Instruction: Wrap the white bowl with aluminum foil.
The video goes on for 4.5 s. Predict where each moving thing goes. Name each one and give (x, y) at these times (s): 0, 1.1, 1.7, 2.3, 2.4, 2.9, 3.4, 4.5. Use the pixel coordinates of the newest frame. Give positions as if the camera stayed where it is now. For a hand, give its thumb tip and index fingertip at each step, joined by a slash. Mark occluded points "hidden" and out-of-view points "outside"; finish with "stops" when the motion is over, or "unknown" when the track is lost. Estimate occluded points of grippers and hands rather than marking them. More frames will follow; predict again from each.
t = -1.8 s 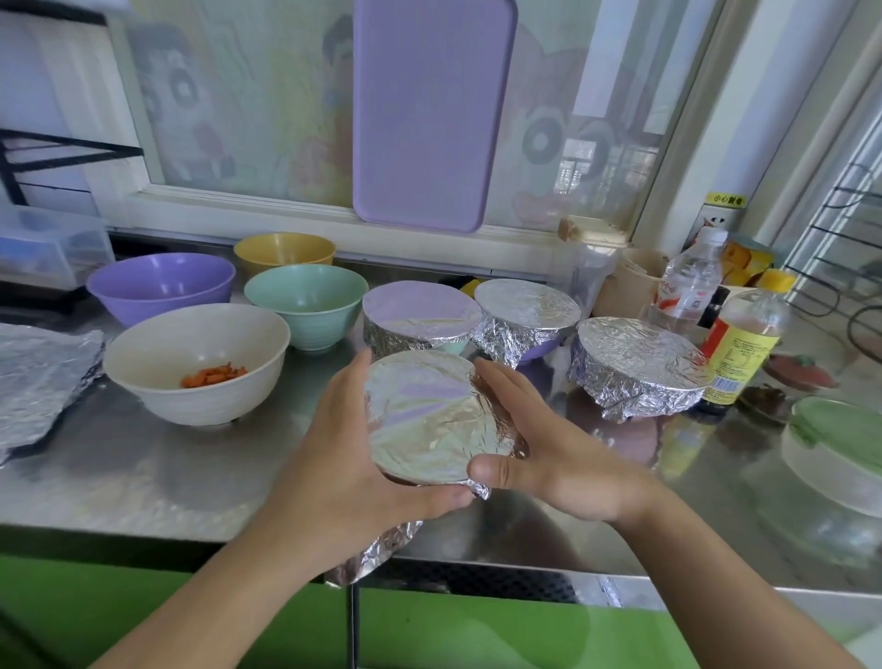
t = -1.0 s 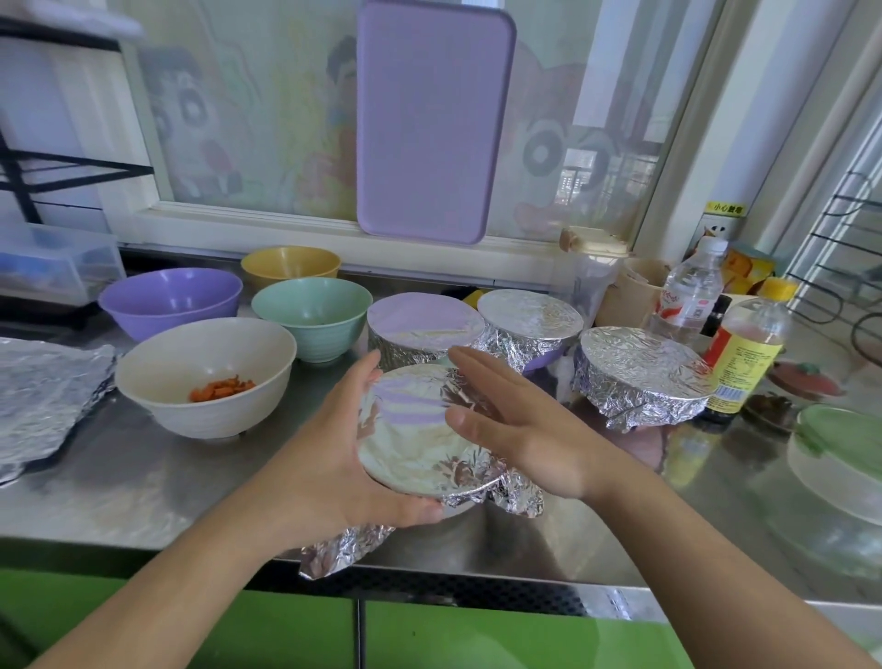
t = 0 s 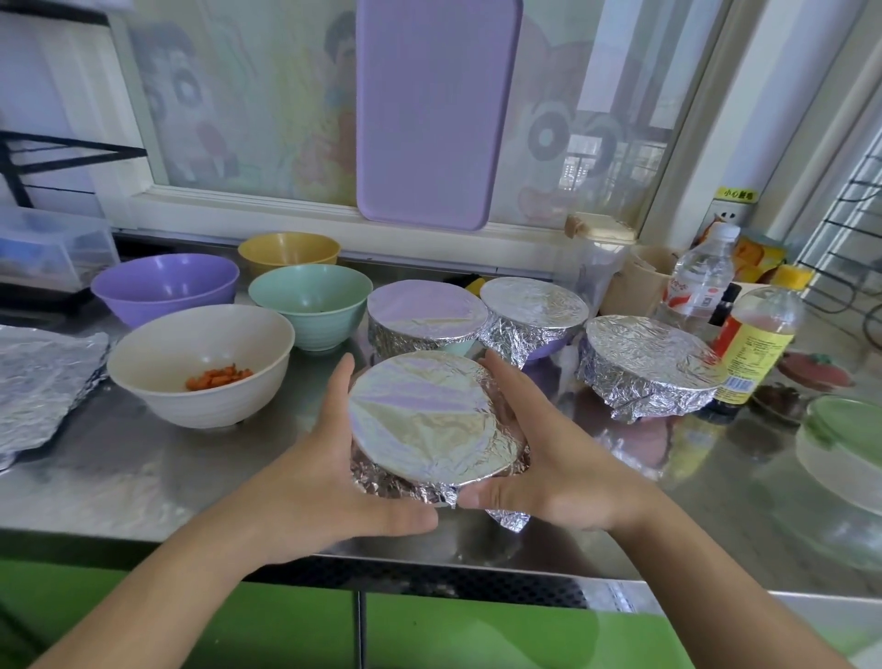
left hand: (432, 517)/(339, 342) (436, 509)/(401, 388) (475, 492)/(355, 332) (475, 511)/(363, 335) (474, 523)/(365, 335) (461, 523)/(369, 334) (457, 512)/(358, 328) unknown
right hand: (456, 499)/(475, 345) (459, 499)/(473, 373) (452, 369)/(446, 330) (456, 485)/(468, 354) (453, 500)/(472, 355) (470, 462)/(472, 374) (429, 388)/(437, 341) (468, 506)/(481, 350)

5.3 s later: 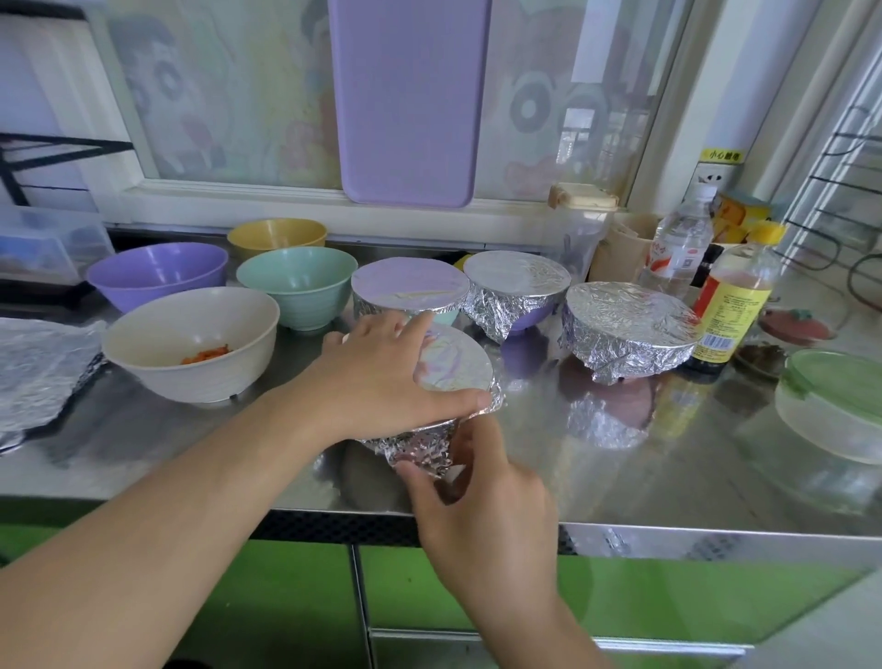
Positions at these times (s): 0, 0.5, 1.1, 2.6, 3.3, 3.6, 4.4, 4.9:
left hand: (489, 399)/(441, 328) (489, 394)/(430, 317) (486, 396)/(428, 329) (486, 393)/(425, 313) (479, 436)/(454, 322) (514, 420)/(463, 322) (504, 425)/(459, 330) (503, 425)/(460, 332)
right hand: (396, 465)/(450, 453) (448, 485)/(467, 458) (422, 453)/(433, 463) (383, 461)/(492, 341) (504, 463)/(487, 362) (485, 443)/(503, 392) (495, 451)/(500, 408) (502, 429)/(505, 430)

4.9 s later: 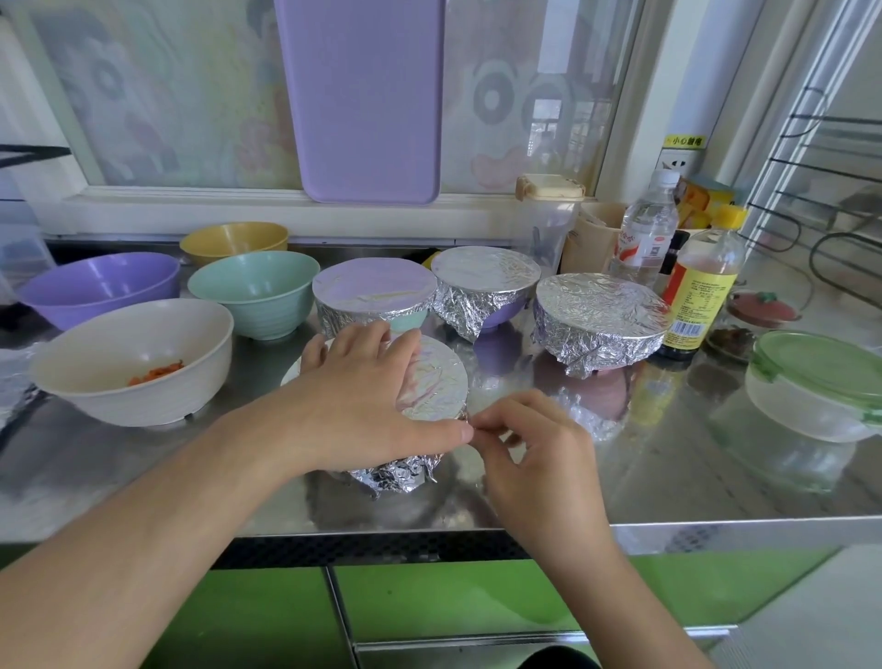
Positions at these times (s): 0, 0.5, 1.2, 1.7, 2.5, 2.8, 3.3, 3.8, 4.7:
white bowl covered with foil: (400, 415) (400, 414) (402, 415) (401, 413) (402, 410) (404, 409) (382, 420) (368, 416) (362, 401)
aluminum foil cover: (415, 389) (415, 388) (415, 388) (415, 388) (417, 387) (419, 386) (393, 401) (370, 397) (376, 371)
left hand: (469, 432)/(425, 335) (470, 435)/(424, 331) (469, 434)/(426, 328) (468, 435)/(423, 326) (465, 430)/(420, 323) (467, 430)/(422, 322) (423, 479)/(421, 309) (369, 488)/(374, 307) (433, 388)/(359, 290)
right hand: (473, 434)/(475, 436) (462, 438)/(470, 420) (463, 421)/(479, 413) (473, 458)/(423, 381) (413, 487)/(435, 350) (385, 484)/(416, 358) (489, 400)/(472, 327) (433, 380)/(414, 360) (464, 403)/(462, 375)

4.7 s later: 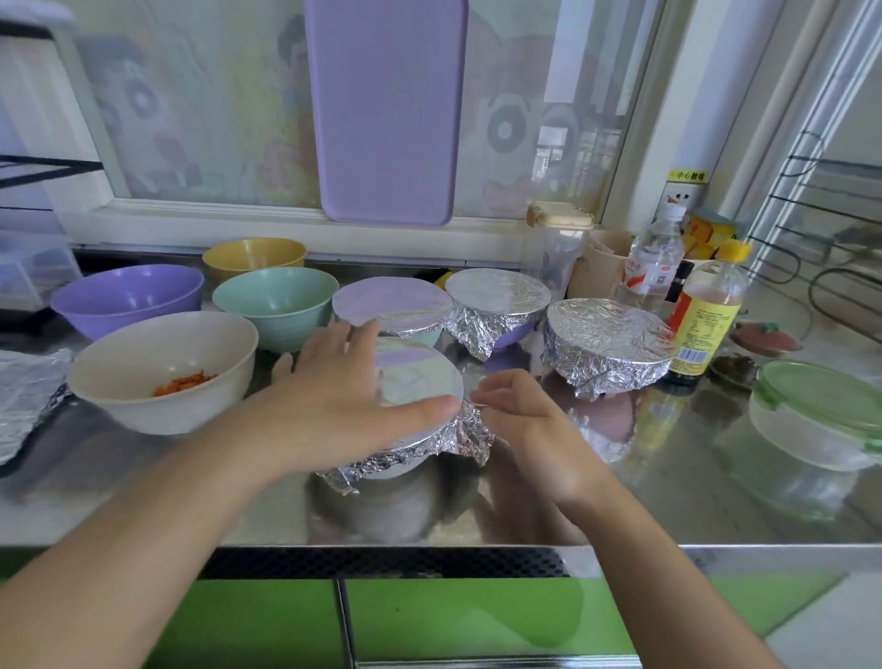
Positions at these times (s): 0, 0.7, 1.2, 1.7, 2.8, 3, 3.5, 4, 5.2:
left hand: (461, 406)/(385, 310) (468, 432)/(403, 339) (466, 433)/(403, 344) (467, 433)/(403, 345) (461, 435)/(405, 349) (461, 437)/(413, 360) (455, 449)/(422, 354) (417, 478)/(421, 347) (459, 439)/(413, 334)
right hand: (481, 421)/(479, 393) (503, 427)/(476, 397) (474, 434)/(474, 399) (443, 441)/(461, 417) (507, 428)/(484, 405) (465, 452)/(426, 378) (491, 470)/(447, 404) (470, 455)/(458, 394) (467, 421)/(458, 382)

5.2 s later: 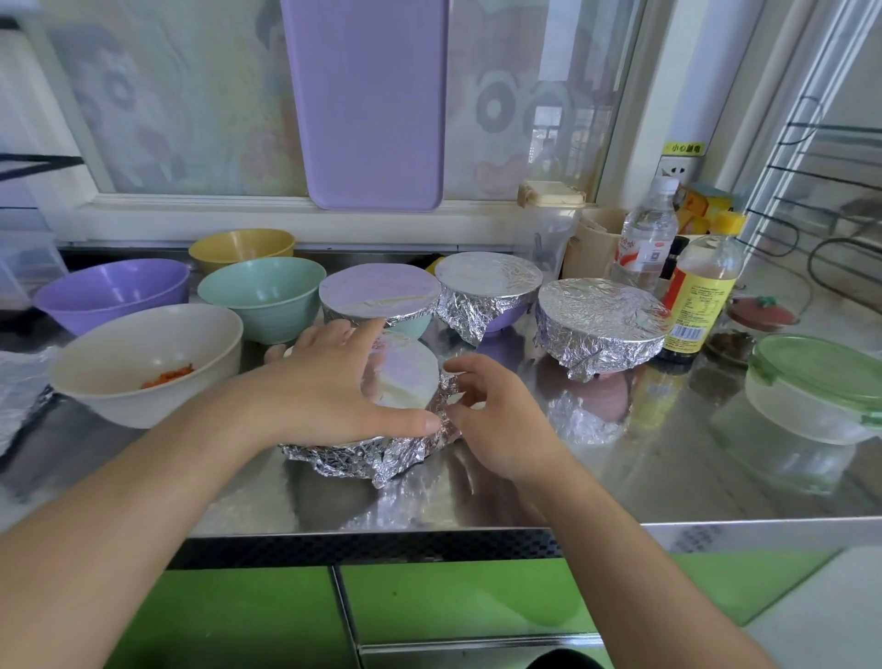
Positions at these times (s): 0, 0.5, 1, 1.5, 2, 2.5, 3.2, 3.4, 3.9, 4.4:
white bowl covered with foil: (375, 404) (370, 400) (371, 399) (371, 399) (370, 399) (370, 397) (369, 397) (368, 401) (354, 399) (361, 397)
aluminum foil cover: (389, 379) (389, 376) (388, 377) (387, 377) (386, 376) (387, 378) (386, 377) (373, 379) (352, 385) (358, 383)
left hand: (441, 423)/(397, 320) (435, 424)/(389, 337) (437, 425)/(384, 327) (434, 424)/(386, 332) (435, 421)/(389, 342) (433, 420)/(383, 327) (436, 419)/(382, 334) (417, 385)/(356, 303) (345, 471)/(271, 322) (366, 469)/(320, 354)
right hand: (456, 406)/(446, 366) (455, 413)/(433, 393) (445, 414)/(438, 384) (442, 405)/(442, 403) (443, 457)/(418, 422) (434, 453)/(392, 362) (380, 474)/(388, 377) (372, 475)/(392, 369) (390, 457)/(388, 332) (378, 470)/(392, 361)

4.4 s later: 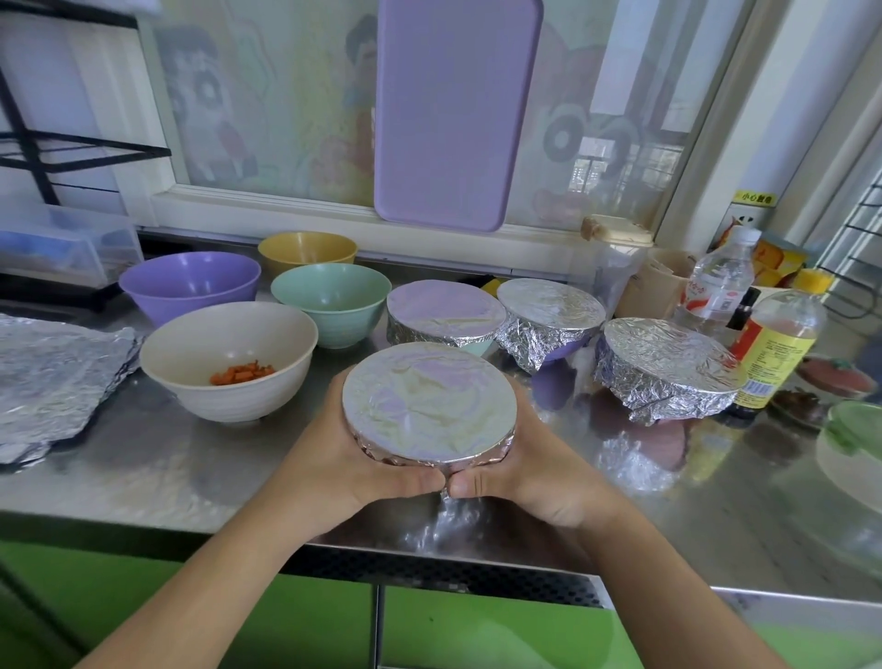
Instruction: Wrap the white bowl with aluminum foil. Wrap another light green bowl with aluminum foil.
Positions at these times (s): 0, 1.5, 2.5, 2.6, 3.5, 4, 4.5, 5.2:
white bowl covered with foil: (429, 415) (523, 423) (558, 393) (558, 393) (558, 393) (558, 393) (558, 393) hidden
aluminum foil cover: (429, 401) (526, 408) (558, 374) (558, 374) (558, 374) (558, 374) (558, 374) hidden
white bowl with orange food pieces: (230, 360) (230, 360) (230, 360) (230, 360) (257, 372) (336, 391) stops
crinkled aluminum foil sheet: (55, 375) (55, 375) (55, 375) (55, 375) (55, 375) (55, 375) (55, 375) (80, 374)
left hand: (444, 493)/(396, 368) (544, 494)/(494, 378) (506, 408)/(485, 379) (463, 412)/(459, 397) (175, 369)/(200, 365) (214, 396)/(232, 390) (136, 505)/(159, 473) (144, 512)/(150, 461)
right hand: (448, 493)/(462, 383) (574, 495)/(578, 401) (645, 431)/(652, 406) (630, 439)/(630, 418) (324, 372)/(308, 371) (405, 372)/(415, 370) (43, 440)/(19, 407) (71, 416)/(53, 409)

